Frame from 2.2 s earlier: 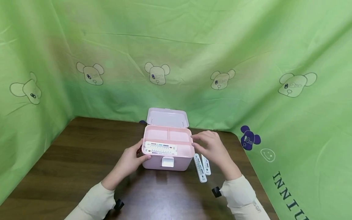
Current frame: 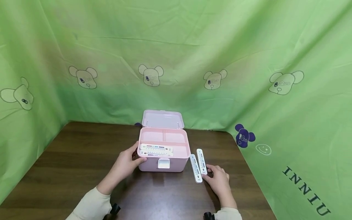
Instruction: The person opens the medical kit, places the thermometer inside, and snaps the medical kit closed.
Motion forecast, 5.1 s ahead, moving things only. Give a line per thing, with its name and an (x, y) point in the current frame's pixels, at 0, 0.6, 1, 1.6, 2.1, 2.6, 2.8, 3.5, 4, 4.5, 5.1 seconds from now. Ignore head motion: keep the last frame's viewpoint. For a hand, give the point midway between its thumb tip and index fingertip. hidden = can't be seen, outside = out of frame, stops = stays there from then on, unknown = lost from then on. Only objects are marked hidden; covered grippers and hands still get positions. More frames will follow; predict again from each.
thermometer in white case: (202, 161) (203, 161) (203, 162) (207, 155) (210, 148) (205, 146) (203, 147) (188, 145) (180, 142) (172, 143) (167, 145)
right hand: (213, 170) (215, 170) (217, 170) (225, 162) (229, 153) (225, 150) (223, 150) (208, 145) (199, 140) (192, 142) (188, 143)

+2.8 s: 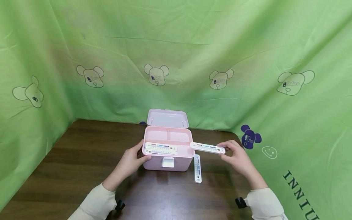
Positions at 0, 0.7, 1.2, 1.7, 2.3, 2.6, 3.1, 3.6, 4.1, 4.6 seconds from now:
thermometer in white case: (208, 148) (193, 145) (185, 142) (176, 143) (171, 145) (168, 143) (162, 143) (162, 144) (162, 149) (162, 150)
right hand: (228, 150) (212, 145) (203, 141) (197, 142) (192, 143) (189, 144) (184, 145) (183, 148) (185, 150) (186, 148)

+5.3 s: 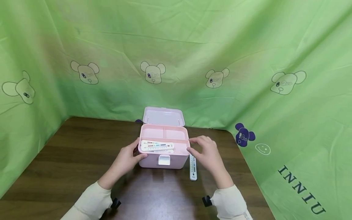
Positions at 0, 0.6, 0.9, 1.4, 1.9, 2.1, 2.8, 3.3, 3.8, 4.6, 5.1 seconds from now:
thermometer in white case: (193, 167) (193, 167) (193, 167) (193, 167) (193, 166) (193, 166) (195, 166) (202, 159) (204, 146) (194, 147) (188, 148)
right hand: (198, 145) (205, 157) (206, 161) (202, 167) (204, 172) (202, 174) (207, 176) (216, 168) (221, 154) (214, 147) (207, 146)

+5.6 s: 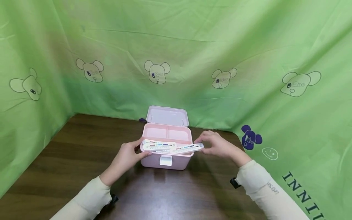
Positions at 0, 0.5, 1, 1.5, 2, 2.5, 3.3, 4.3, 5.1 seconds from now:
thermometer in white case: (186, 149) (181, 148) (176, 148) (173, 148) (168, 148) (165, 149) (160, 149) stops
left hand: (159, 145) (158, 145) (159, 145) (159, 145) (160, 146) (160, 145) (159, 146) (152, 134) (155, 122)
right hand: (207, 148) (203, 147) (197, 148) (194, 148) (190, 149) (187, 149) (184, 151) (194, 136) (199, 126)

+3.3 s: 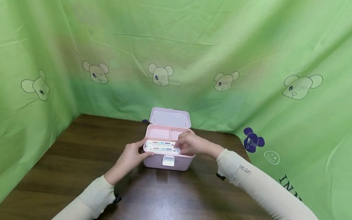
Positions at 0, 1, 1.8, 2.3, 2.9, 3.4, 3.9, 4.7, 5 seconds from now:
left hand: (162, 147) (155, 135) (158, 123) stops
right hand: (187, 152) (196, 137) (201, 128) stops

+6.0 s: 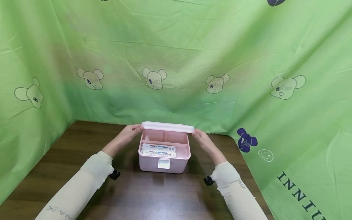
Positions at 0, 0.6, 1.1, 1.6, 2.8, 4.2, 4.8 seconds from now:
pink medical kit box: (165, 149) (164, 151) (164, 151) (164, 150) (162, 139) stops
left hand: (153, 125) (151, 130) (152, 136) (151, 141) (151, 135) (154, 138) (154, 139)
right hand: (200, 130) (198, 135) (199, 141) (197, 146) (192, 140) (192, 142) (190, 145)

